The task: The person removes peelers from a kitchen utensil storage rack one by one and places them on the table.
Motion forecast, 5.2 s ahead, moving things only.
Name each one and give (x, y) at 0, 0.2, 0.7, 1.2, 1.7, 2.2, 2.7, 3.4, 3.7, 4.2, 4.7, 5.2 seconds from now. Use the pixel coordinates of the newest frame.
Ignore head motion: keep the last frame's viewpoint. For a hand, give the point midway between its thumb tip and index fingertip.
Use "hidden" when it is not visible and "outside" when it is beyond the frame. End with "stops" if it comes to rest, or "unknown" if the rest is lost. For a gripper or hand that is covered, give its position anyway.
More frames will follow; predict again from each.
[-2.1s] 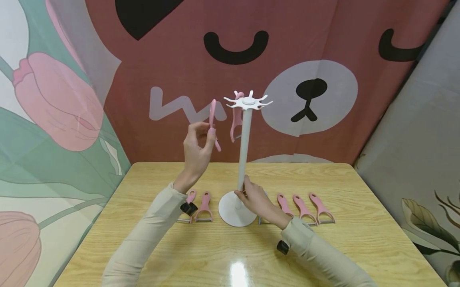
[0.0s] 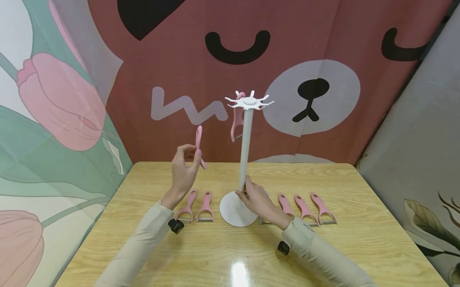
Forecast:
pink peeler: (199, 148) (199, 151) (197, 156) (190, 160) (184, 165) (181, 170) (178, 175) (175, 181) (174, 184) (172, 190) (172, 195) (172, 201)
left hand: (199, 151) (199, 153) (197, 159) (191, 162) (185, 166) (183, 170) (181, 172) (177, 179) (175, 181) (174, 188) (173, 194) (176, 202)

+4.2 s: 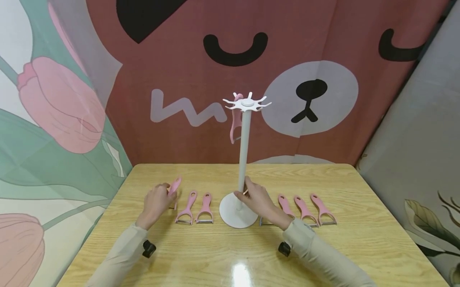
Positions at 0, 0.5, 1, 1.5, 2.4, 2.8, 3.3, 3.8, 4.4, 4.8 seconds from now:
pink peeler: (172, 192) (171, 197) (171, 202) (171, 204) (172, 204) (171, 205) (172, 205) (172, 215) stops
left hand: (173, 190) (173, 196) (175, 204) (173, 207) (173, 208) (173, 208) (172, 201) (178, 190) (185, 184) (192, 178)

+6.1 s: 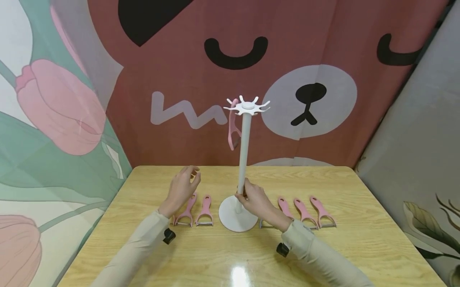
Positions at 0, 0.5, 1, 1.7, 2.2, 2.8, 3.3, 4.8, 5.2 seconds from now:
pink peeler: (232, 125) (232, 125) (232, 125) (232, 125) (232, 125) (232, 125) (233, 125) (223, 120) (218, 124)
left hand: (201, 173) (205, 168) (209, 148) (218, 135) (224, 131) (229, 125) (231, 123) (224, 118) (218, 124)

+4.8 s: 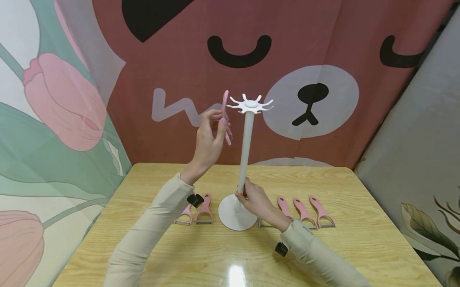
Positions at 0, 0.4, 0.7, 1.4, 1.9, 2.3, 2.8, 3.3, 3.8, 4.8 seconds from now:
pink peeler: (225, 118) (220, 122) (218, 128) (211, 140) (207, 145) (202, 151) (196, 158) (189, 163) (179, 170) (167, 185)
left hand: (226, 117) (220, 122) (217, 127) (211, 139) (207, 145) (203, 150) (197, 157) (190, 162) (181, 169) (170, 182)

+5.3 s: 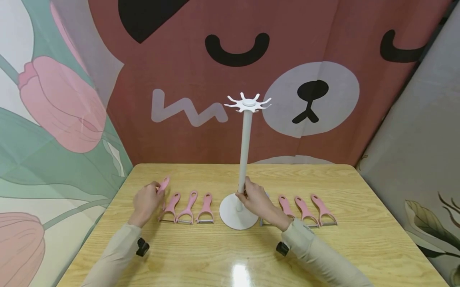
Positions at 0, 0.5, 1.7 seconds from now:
pink peeler: (160, 191) (156, 199) (155, 204)
left hand: (162, 189) (159, 197) (157, 204)

